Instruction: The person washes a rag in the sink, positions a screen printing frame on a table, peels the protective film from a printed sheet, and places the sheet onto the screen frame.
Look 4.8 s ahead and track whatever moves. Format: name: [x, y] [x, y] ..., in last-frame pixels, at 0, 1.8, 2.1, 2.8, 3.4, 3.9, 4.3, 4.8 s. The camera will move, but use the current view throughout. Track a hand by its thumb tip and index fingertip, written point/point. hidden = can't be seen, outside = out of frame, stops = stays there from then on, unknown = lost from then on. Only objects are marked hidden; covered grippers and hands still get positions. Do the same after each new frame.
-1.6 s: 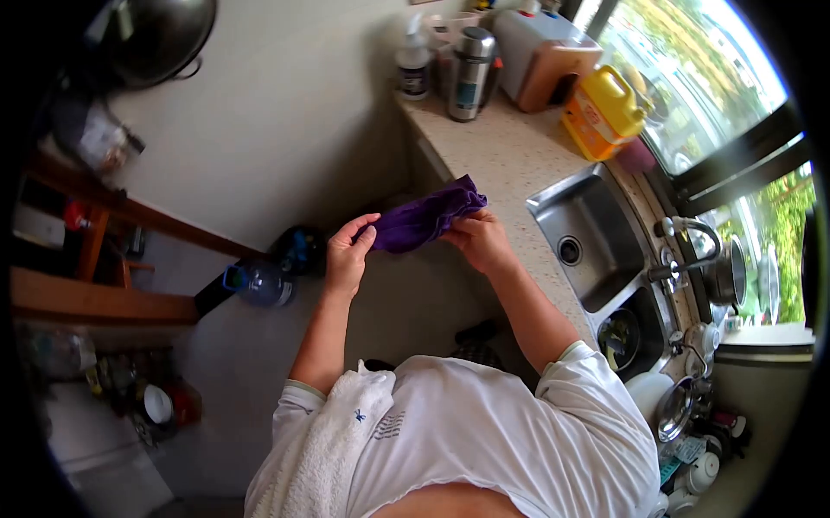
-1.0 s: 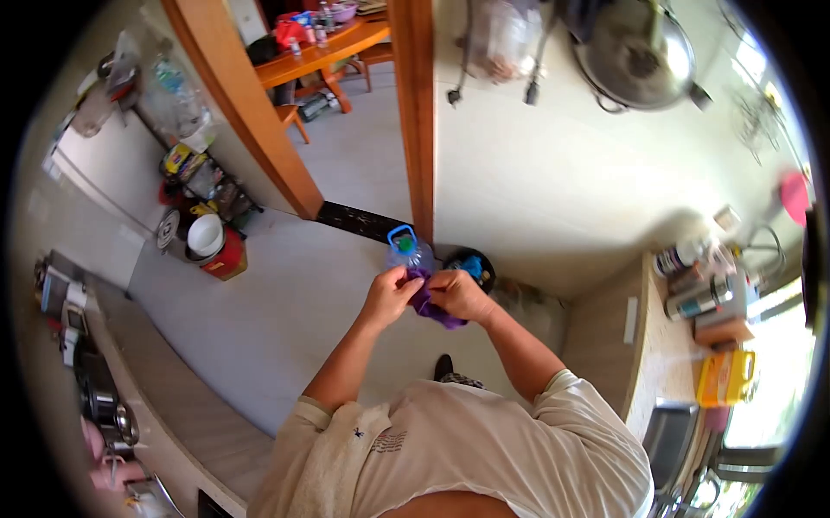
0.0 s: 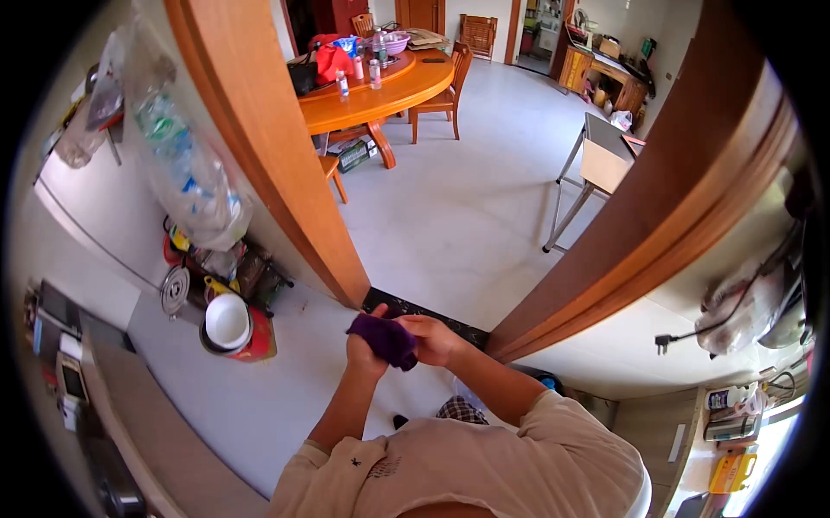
purple rag: [385, 339] [511, 104] [503, 65] [469, 63] stops
small clear plastic water bottle: [375, 75] [375, 75] [375, 75] [410, 54] [509, 49] [552, 56] [580, 60] [608, 71]
small white bottle cap: hidden [373, 63] [373, 63] [406, 48] [520, 32] [561, 43] hidden hidden
left hand: [362, 312]/[385, 304] [386, 78]/[367, 81] [365, 77]/[364, 77] [411, 56]/[405, 56] [514, 55]/[512, 51] [553, 60]/[558, 60] [577, 62]/[583, 63] [603, 71]/[611, 75]
right hand: [408, 317]/[388, 326] [516, 84]/[513, 85] [504, 49]/[501, 51] [450, 45]/[450, 47] [512, 38]/[519, 42] [555, 49]/[559, 54] [582, 51]/[585, 53] [607, 62]/[608, 62]

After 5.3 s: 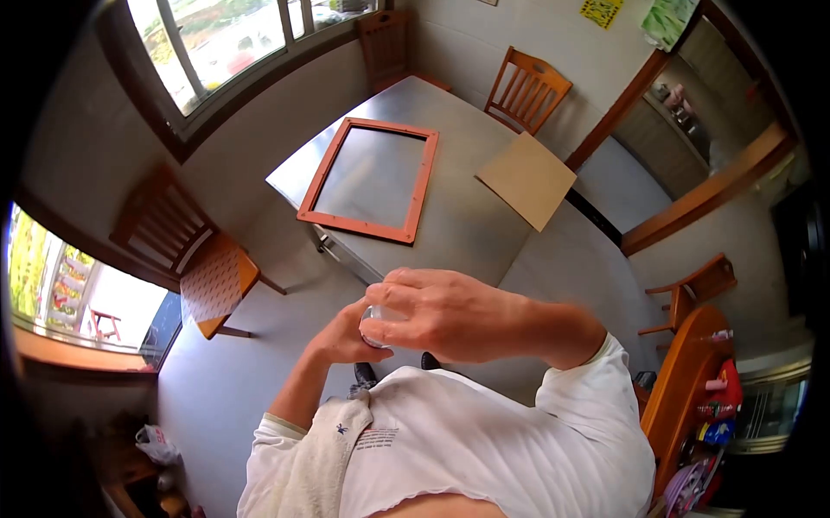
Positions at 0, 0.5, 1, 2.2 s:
small clear plastic water bottle: [377, 326] [399, 428] outside hidden
small white bottle cap: hidden [507, 396] [511, 414] [516, 419]
left hand: [388, 354]/[392, 309] [399, 426]/[450, 374] [536, 501]/[596, 484] unknown
right hand: [402, 331]/[386, 316] [505, 397]/[511, 395] [505, 406]/[508, 407] [502, 401]/[508, 399]

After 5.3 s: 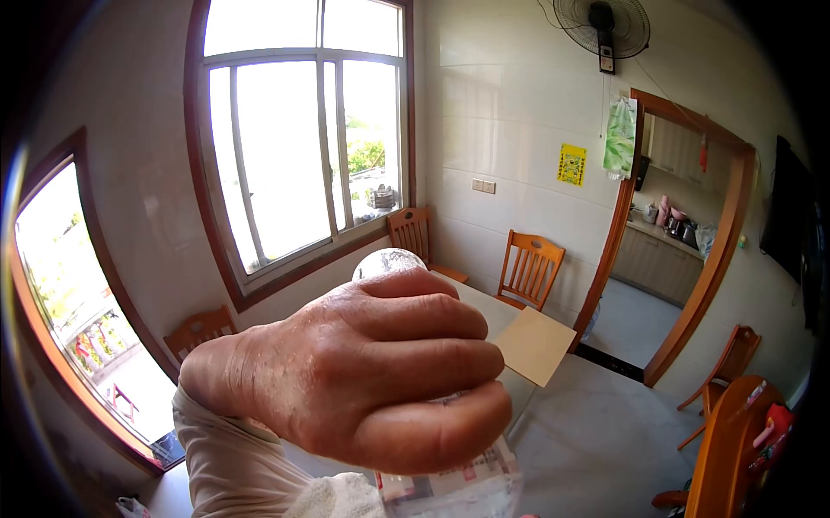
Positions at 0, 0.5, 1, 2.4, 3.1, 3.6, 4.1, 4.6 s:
small clear plastic water bottle: [434, 434] [415, 401] [399, 380] outside [660, 469] [689, 453] [729, 489] [730, 489]
small white bottle cap: hidden hidden outside outside [687, 450] [718, 443] [745, 477] hidden
left hand: [478, 417]/[512, 392] [462, 390]/[490, 358] [416, 366]/[436, 328] outside [658, 475]/[666, 460] [645, 464]/[645, 446] outside outside

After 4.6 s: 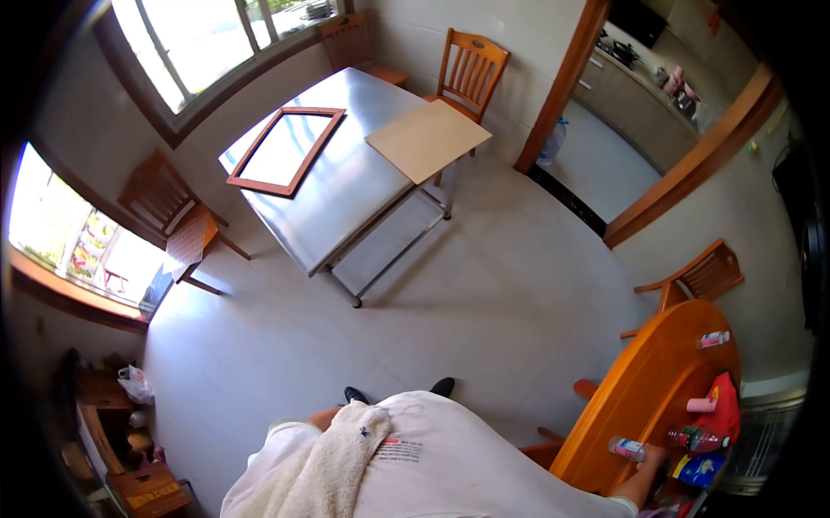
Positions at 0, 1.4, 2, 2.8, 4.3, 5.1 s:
left hand: [351, 402]/[346, 410] [220, 365]/[220, 364] [209, 203]/[212, 207] [229, 173]/[230, 178] [234, 164]/[237, 168] [234, 169]/[238, 172]
right hand: [646, 447]/[648, 449] [268, 258]/[276, 254] [281, 207]/[291, 210] [285, 190]/[295, 193] [268, 207]/[274, 213] [269, 209]/[275, 215]

